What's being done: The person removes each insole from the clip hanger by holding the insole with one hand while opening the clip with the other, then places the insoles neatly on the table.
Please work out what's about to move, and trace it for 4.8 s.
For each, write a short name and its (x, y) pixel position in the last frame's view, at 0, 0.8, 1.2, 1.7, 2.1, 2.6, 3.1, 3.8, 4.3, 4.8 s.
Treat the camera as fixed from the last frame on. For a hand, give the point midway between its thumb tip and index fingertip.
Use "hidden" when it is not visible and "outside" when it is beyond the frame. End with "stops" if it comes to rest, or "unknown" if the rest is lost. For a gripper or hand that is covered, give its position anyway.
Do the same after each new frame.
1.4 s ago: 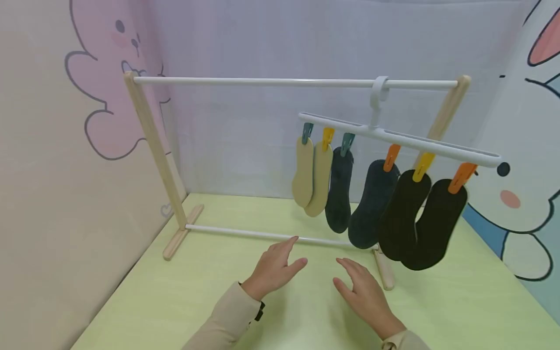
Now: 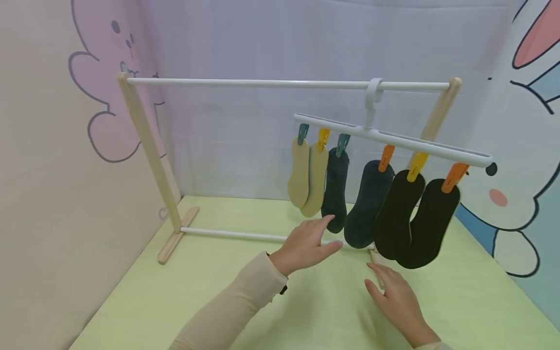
white clip hanger: (379, 137) (379, 137) (379, 137) (379, 137) (379, 137) (379, 137) (368, 138) (355, 137) (354, 140) (345, 139)
black insole: (430, 224) (430, 224) (430, 224) (430, 224) (430, 224) (418, 231) (390, 243) (368, 251) (364, 252) (357, 248)
left hand: (336, 229) (368, 222) (372, 215) (384, 219) (390, 219) (391, 218) (393, 204) (391, 201) (381, 203) (369, 203)
right hand: (366, 274) (392, 275) (401, 275) (424, 276) (424, 264) (405, 265) (380, 279) (365, 289) (365, 290) (360, 262)

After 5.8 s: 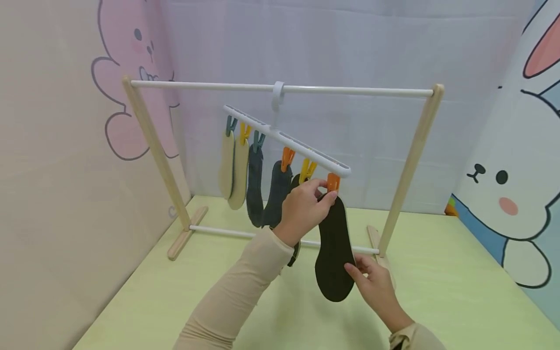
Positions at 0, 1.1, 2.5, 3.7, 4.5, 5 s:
white clip hanger: (279, 136) (306, 137) stops
left hand: (332, 191) (349, 181) stops
right hand: (344, 265) (346, 274) (341, 252) stops

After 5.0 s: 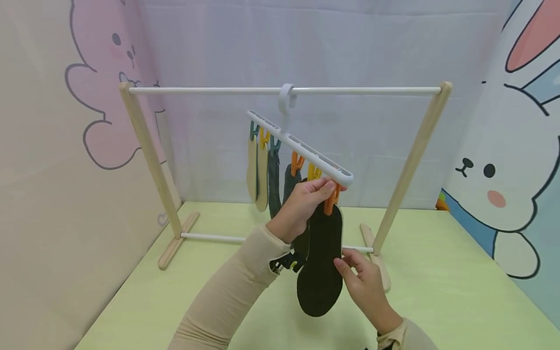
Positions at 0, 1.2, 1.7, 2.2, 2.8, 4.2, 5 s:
white clip hanger: (290, 141) (287, 140) (288, 141) (287, 140) (287, 140) (279, 139) (276, 140)
black insole: (322, 261) (323, 265) (324, 266) (326, 272) (338, 278) (343, 275) (351, 284)
right hand: (332, 258) (334, 262) (335, 263) (335, 264) (346, 264) (354, 269) (359, 276)

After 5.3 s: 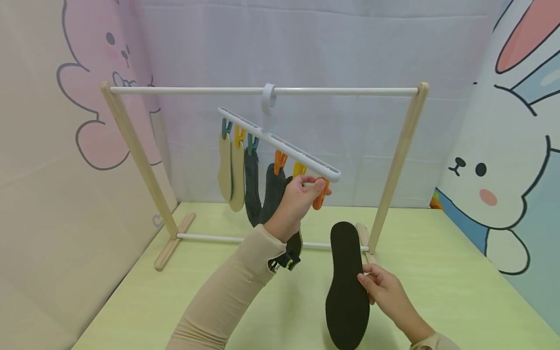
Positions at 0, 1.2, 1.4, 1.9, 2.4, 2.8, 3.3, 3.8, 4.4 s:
black insole: (347, 285) (364, 288) (366, 290) (371, 293) (378, 299) (381, 303) (387, 306) (397, 308) (408, 311)
left hand: (322, 181) (322, 185) (322, 186) (321, 188) (322, 189) (320, 191) stops
right hand: (355, 276) (373, 278) (375, 280) (379, 285) (386, 291) (390, 299) (395, 303) (405, 307) (416, 313)

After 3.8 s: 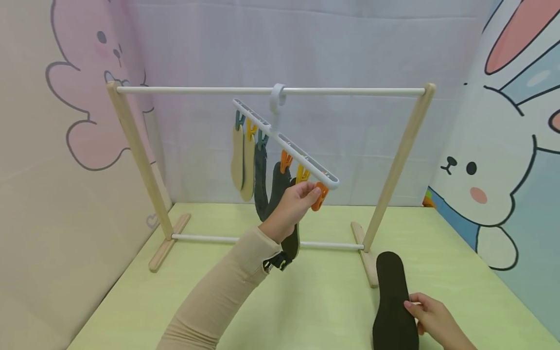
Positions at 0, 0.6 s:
right hand: (402, 303) (413, 308)

